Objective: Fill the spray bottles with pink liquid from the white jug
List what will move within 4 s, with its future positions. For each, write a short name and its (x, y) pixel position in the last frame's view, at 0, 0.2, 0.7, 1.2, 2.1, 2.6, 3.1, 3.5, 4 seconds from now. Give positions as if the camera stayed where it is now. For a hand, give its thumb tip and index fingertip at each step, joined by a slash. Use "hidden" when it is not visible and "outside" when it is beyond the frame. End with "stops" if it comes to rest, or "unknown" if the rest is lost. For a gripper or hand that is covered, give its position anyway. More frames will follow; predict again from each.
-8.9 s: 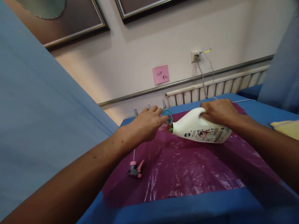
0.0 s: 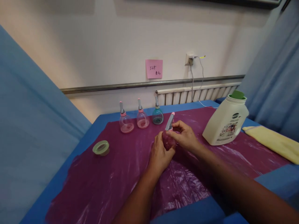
clear pink spray bottle: (169, 140) (167, 138) (169, 138) (176, 114) stops
pink and gray spray head: (170, 122) (169, 121) (171, 115) (177, 100) stops
clear teal spray bottle: (157, 116) (157, 116) (157, 116) (157, 116) (163, 126) (167, 133) (168, 141) stops
green and gray spray head: (156, 101) (156, 101) (156, 101) (156, 101) (163, 107) (169, 111) (171, 122) (167, 125) (170, 130)
left hand: (174, 144)/(167, 133) (173, 144)/(167, 133) (175, 146)/(160, 130) (168, 145)/(164, 133) (167, 145)/(165, 133) (174, 143)/(158, 127) (176, 146)/(166, 134) stops
right hand: (167, 132)/(170, 128) (165, 130)/(170, 128) (165, 124)/(168, 121) (173, 104)/(176, 103) unknown

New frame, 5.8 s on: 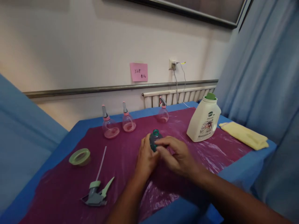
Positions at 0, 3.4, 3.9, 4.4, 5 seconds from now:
white jug with green spout: (204, 120) hidden (192, 122) (190, 125) (189, 127)
clear teal spray bottle: (156, 141) (154, 145) (152, 145) stops
left hand: (161, 146)/(152, 133) (161, 150)/(149, 138) (157, 150)/(146, 138) stops

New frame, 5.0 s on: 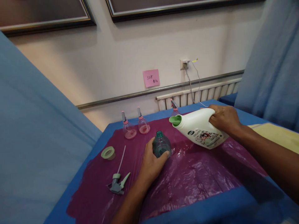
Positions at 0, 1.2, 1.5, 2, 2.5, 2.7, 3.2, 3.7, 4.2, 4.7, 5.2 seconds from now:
white jug with green spout: (204, 128) (196, 132) (195, 131) (194, 133) stops
clear teal spray bottle: (162, 145) (149, 137) (148, 137) (148, 139) (148, 139) (148, 140) (147, 140) (147, 140) (147, 139) stops
left hand: (166, 152)/(156, 138) (148, 148)/(148, 129) (148, 147)/(148, 129) (146, 149)/(149, 130) (144, 150)/(149, 133) (144, 151)/(149, 133) (143, 150)/(148, 134) (140, 150)/(147, 132) (141, 150)/(149, 133) stops
right hand: (204, 112)/(208, 115) (193, 113)/(198, 116) (193, 113)/(198, 115) (192, 114)/(196, 116) (190, 114)/(195, 116) (190, 114)/(195, 117) (192, 116)/(194, 118) (190, 116)/(194, 118) (192, 117)/(194, 118) stops

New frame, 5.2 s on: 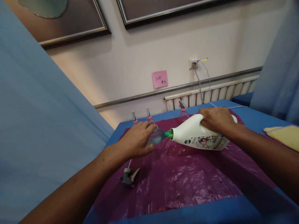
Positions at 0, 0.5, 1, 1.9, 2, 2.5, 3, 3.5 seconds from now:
clear teal spray bottle: (157, 136) (157, 136) (158, 136) (159, 134) (159, 134) (160, 133) (163, 130) (168, 130)
left hand: (151, 146)/(159, 129) (150, 146)/(159, 130) (150, 145)/(158, 130) (150, 141)/(158, 129) (150, 141)/(157, 129) (150, 138)/(158, 129) (153, 134)/(161, 128) (159, 129)/(166, 128)

